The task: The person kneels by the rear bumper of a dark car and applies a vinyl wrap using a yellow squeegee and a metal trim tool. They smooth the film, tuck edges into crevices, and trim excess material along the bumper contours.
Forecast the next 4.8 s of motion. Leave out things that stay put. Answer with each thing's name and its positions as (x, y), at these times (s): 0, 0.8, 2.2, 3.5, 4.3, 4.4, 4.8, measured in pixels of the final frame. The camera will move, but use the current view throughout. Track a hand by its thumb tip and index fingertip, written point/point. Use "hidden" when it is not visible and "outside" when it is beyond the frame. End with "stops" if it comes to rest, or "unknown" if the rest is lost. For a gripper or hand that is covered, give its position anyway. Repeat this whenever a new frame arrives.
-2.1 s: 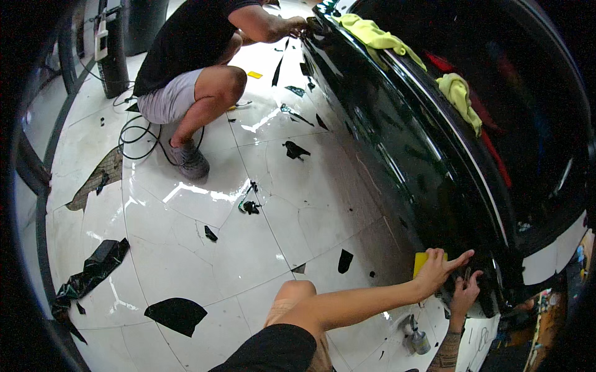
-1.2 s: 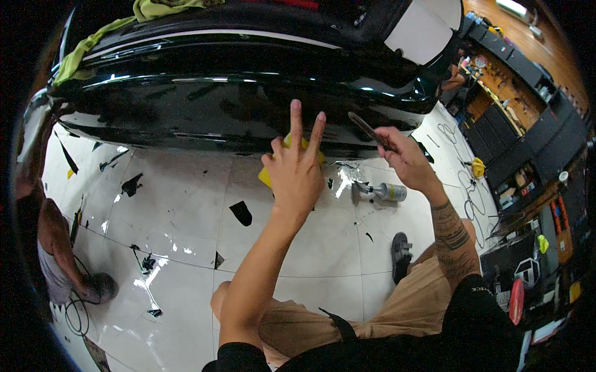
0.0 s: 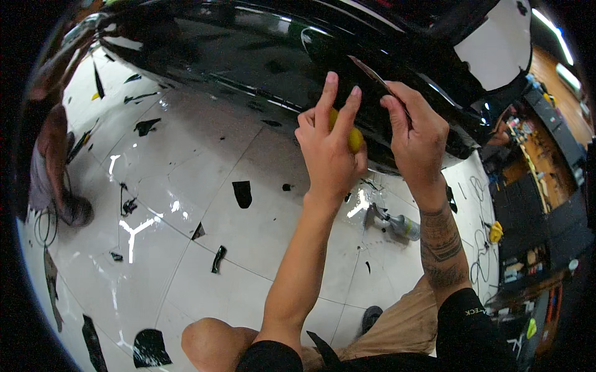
yellow squeegee: (346, 132) (330, 135) (331, 128) (330, 140) (303, 130) (299, 130) (282, 128)
slim metal trim knife: (374, 77) (361, 80) (383, 98) (452, 145) (463, 145) (464, 146) (469, 143)
left hand: (343, 139)/(353, 89) (347, 152)/(359, 98) (338, 137)/(361, 92) (320, 141)/(359, 93) (297, 136)/(325, 82) (294, 137)/(321, 81) (281, 135)/(302, 76)
right hand: (379, 97)/(380, 87) (371, 100)/(373, 87) (392, 115)/(395, 107) (456, 153)/(459, 148) (466, 149)/(465, 150) (468, 150)/(468, 151) (474, 146)/(473, 143)

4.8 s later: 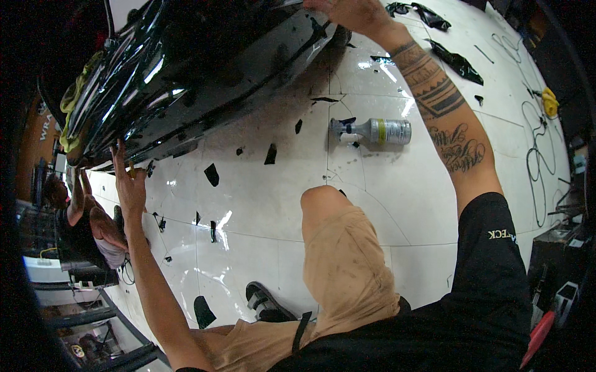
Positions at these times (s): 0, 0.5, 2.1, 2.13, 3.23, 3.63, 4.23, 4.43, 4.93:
yellow squeegee: (132, 172) hidden hidden hidden (115, 155) (137, 169) (102, 190) (117, 186) (145, 160)
slim metal trim knife: (292, 5) hidden (359, 336) (388, 359) hidden hidden hidden hidden hidden
left hand: (138, 172)/(120, 142) (134, 177)/(115, 146) outside outside (116, 161)/(109, 158) (155, 166)/(127, 144) (115, 201)/(107, 159) (117, 174)/(101, 149) (106, 140)/(88, 127)
right hand: (304, 0)/outside outside (439, 320)/(385, 335) (457, 327)/(409, 353) (183, 91)/(186, 88) (160, 146)/(135, 136) (140, 212)/(116, 161) (143, 193)/(128, 159) (173, 160)/(142, 138)

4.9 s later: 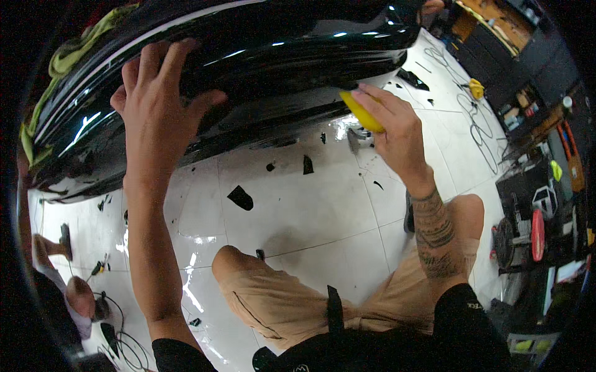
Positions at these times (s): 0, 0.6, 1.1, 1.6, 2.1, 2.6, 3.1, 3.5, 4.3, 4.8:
yellow squeegee: (361, 112) (300, 127) (256, 141) (247, 139) (253, 137) (396, 193) (414, 198) (427, 211) stops
left hand: (209, 85)/(194, 42) (208, 84)/(198, 45) (179, 92)/(184, 54) (170, 99)/(174, 60) (180, 94)/(178, 56) (184, 92)/(170, 54) (182, 91)/(156, 56) (197, 84)/(150, 55) (198, 79)/(157, 53) (198, 83)/(151, 57)
right hand: (377, 120)/(355, 88) (300, 145)/(279, 87) (237, 117)/(207, 101) (222, 122)/(199, 123) (228, 118)/(199, 115) (388, 206)/(383, 179) (406, 206)/(408, 183) (448, 341)/(438, 345) (460, 168)/(443, 130) (273, 136)/(251, 120)

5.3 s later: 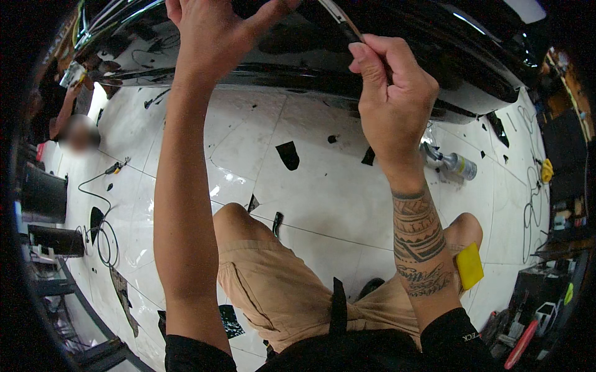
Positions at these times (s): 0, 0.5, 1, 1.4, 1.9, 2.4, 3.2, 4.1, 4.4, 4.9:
slim metal trim knife: (345, 25) (339, 23) (333, 22) (335, 23) (335, 24) (336, 25) (336, 26) (338, 31) (384, 71) (412, 90)
left hand: (299, 3)/outside (299, 1)/outside (299, 1)/outside (298, 3)/outside (303, 4)/outside outside (302, 9)/outside (312, 5)/outside (292, 6)/outside (288, 10)/outside
right hand: (350, 47)/(354, 39) (343, 43)/(354, 33) (341, 41)/(349, 31) (340, 41)/(351, 34) (340, 41)/(351, 34) (342, 41)/(352, 35) (342, 45)/(352, 37) (347, 50)/(356, 41) (393, 93)/(399, 82) (359, 108)/(371, 109)

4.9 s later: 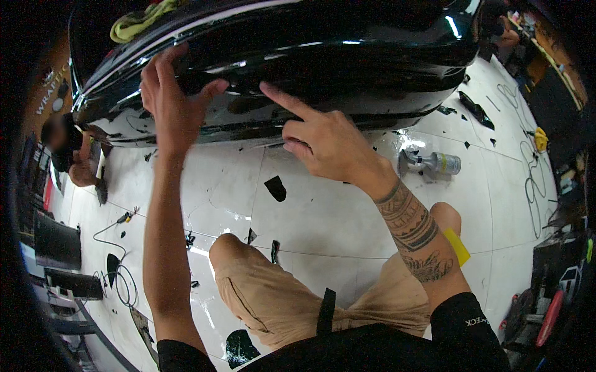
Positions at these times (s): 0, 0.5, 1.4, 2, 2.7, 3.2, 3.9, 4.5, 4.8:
slim metal trim knife: (327, 120) (353, 127) (414, 143) (426, 148) (459, 166) (473, 164) (483, 186) (496, 188) (494, 190)
left hand: (224, 84)/(198, 48) (267, 113)/(281, 89) (310, 122)/(310, 87) (354, 130)/(368, 93) (370, 56)/(377, 45) (377, 59)/(376, 43) (422, 62)/(418, 39) (410, 57)/(411, 36) (426, 68)/(423, 50)
right hand: (293, 146)/(303, 144) (367, 140)/(371, 136) (423, 154)/(425, 145) (436, 162)/(435, 152) (464, 180)/(463, 173) (477, 183)/(473, 174) (492, 191)/(474, 211) (498, 200)/(481, 205) (493, 204)/(482, 195)

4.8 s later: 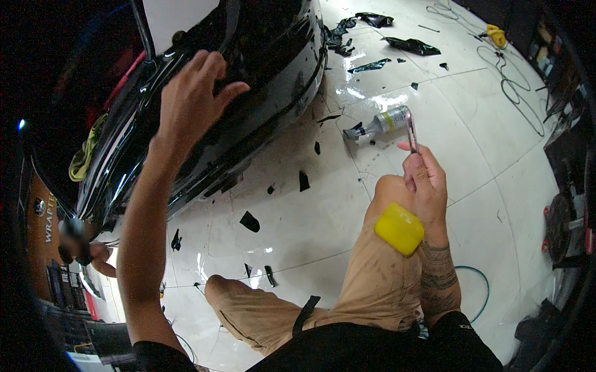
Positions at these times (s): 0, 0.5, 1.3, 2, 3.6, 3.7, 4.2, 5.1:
yellow squeegee: (399, 229) (399, 229) (399, 229) (397, 222) (320, 61) (323, 61) (311, 65) (317, 66)
slim metal trim knife: (412, 136) (311, 218) hidden hidden hidden hidden hidden hidden
left hand: (236, 82)/(219, 74) (294, 202)/(314, 211) outside/(285, 361) (268, 172)/(281, 143) (283, 130)/(288, 91) (282, 128)/(284, 87) (293, 112)/(279, 78) (289, 104)/(285, 73)
right hand: (414, 153)/(399, 149) (347, 249)/(340, 229) (317, 366)/(301, 347) (389, 237)/(400, 190) (324, 67)/(307, 58) (327, 69)/(311, 59) (319, 67)/(300, 60) (329, 63)/(312, 61)

